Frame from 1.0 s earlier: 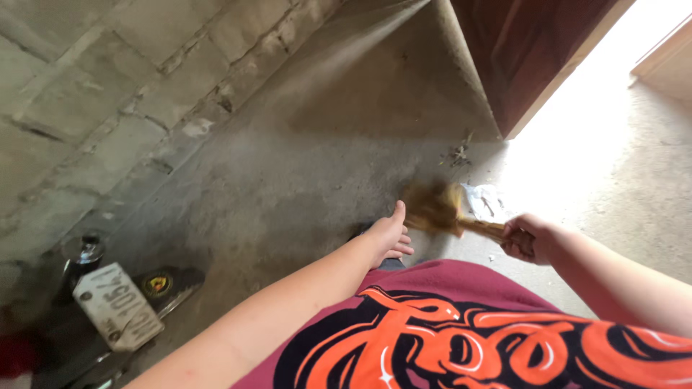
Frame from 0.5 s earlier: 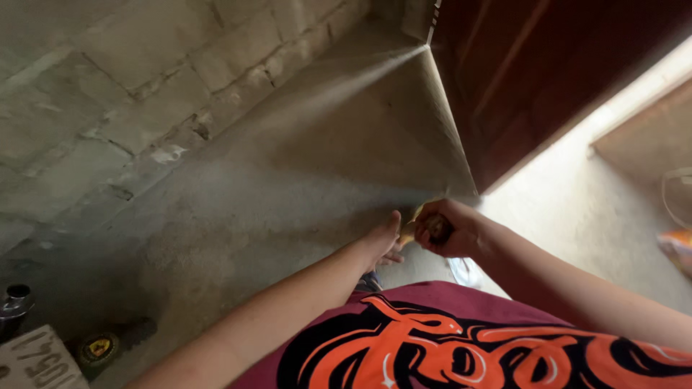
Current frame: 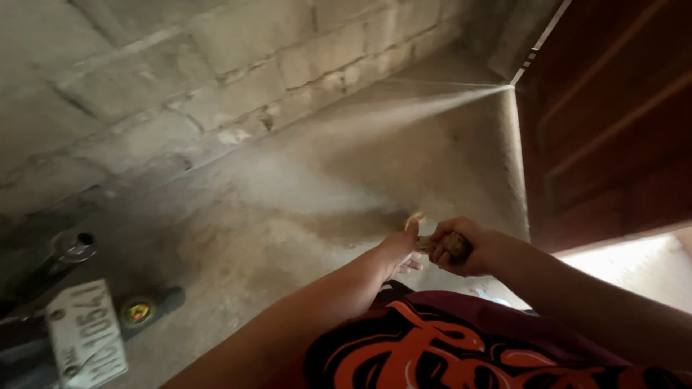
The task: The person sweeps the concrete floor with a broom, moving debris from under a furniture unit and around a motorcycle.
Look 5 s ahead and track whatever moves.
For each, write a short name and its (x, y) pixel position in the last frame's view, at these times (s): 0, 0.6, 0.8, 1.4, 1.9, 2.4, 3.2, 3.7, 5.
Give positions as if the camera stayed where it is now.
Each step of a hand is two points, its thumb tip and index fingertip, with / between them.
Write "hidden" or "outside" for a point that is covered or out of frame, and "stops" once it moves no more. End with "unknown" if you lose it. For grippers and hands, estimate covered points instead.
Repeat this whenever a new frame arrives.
left hand: (414, 220)/(418, 243) (372, 214)/(382, 236) (378, 208)/(387, 231) (389, 230)/(397, 255) (392, 231)/(394, 252) (409, 192)/(414, 211) (344, 128)/(348, 151) (378, 93)/(380, 117) (523, 30)/(514, 56)
right hand: (435, 236)/(431, 245) (396, 224)/(393, 233) (398, 228)/(395, 235) (407, 250)/(410, 258) (450, 249)/(444, 252) (527, 158)/(530, 159) (430, 130)/(429, 136) (452, 91)/(458, 91) (594, 45)/(598, 42)

